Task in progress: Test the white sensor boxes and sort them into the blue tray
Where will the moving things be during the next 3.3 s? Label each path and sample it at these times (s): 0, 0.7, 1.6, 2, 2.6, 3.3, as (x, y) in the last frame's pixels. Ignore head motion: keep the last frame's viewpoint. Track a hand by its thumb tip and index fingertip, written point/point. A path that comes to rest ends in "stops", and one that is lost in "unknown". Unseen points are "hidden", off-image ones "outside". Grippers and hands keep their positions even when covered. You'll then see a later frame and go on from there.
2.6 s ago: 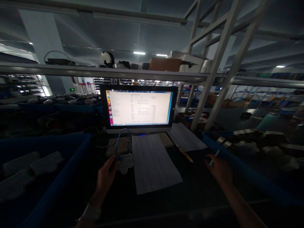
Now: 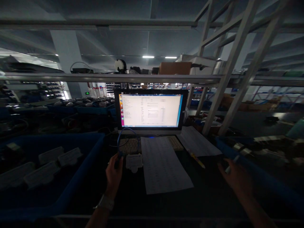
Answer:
white pen: (232, 164) (200, 154) (198, 152) (193, 152) (202, 151) (191, 176)
blue cable with probe: (119, 139) (113, 140) (113, 139) (113, 139) (113, 141) (114, 141)
right hand: (220, 163)/(222, 160) (208, 154)/(201, 154) (213, 153)/(199, 150) (212, 153)/(199, 149) (203, 154)/(199, 152) (178, 175)/(178, 175)

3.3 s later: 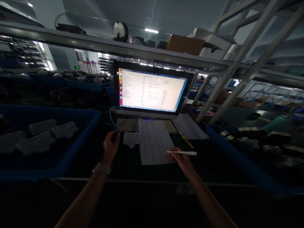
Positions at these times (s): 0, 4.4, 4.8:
white pen: (182, 153) hidden (144, 154)
left hand: (119, 135)/(117, 132) (128, 164)/(130, 154) (123, 160)/(119, 143)

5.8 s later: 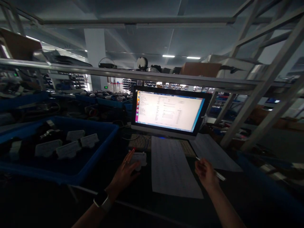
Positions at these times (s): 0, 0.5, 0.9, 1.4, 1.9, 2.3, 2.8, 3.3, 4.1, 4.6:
white pen: (210, 169) (221, 174) (214, 171) (210, 163) (210, 162) (204, 169) (200, 167) (206, 163) (216, 157) (208, 166)
right hand: (203, 159)/(202, 164) (222, 168)/(216, 168) (212, 165)/(211, 167) (218, 164)/(212, 161) (226, 165)/(211, 159) (204, 164)/(204, 160) (200, 163)/(203, 161) (212, 162)/(206, 158) (217, 163)/(207, 159) (211, 165)/(210, 166)

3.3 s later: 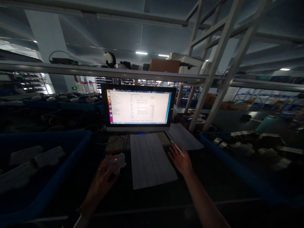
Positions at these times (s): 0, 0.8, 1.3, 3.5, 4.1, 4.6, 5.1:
white pen: (178, 149) (183, 142) (180, 151) (180, 151) (181, 151) (181, 151) (194, 154)
blue cable with probe: hidden hidden hidden (97, 143) (103, 138) (109, 139) (108, 138)
left hand: (115, 172)/(117, 165) (115, 172)/(117, 165) (115, 172)/(117, 165) (109, 151)/(104, 157) (109, 154)/(106, 150) (111, 159)/(109, 155) (110, 161)/(108, 156)
right hand: (181, 147)/(177, 145) (184, 147)/(178, 145) (181, 150)/(181, 151) (179, 148)/(180, 149) unknown

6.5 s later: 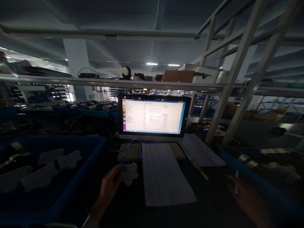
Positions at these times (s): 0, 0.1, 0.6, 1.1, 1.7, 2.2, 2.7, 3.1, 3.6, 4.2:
blue cable with probe: (126, 151) (125, 151) (126, 150) (126, 151) (126, 151) (126, 151) (96, 149) (101, 151) stops
left hand: (123, 173)/(123, 167) (123, 172)/(123, 167) (123, 173)/(123, 167) (124, 173)/(124, 167) (123, 173)/(123, 167) (123, 173)/(124, 167) (111, 166)/(108, 164) (114, 166)/(110, 166) stops

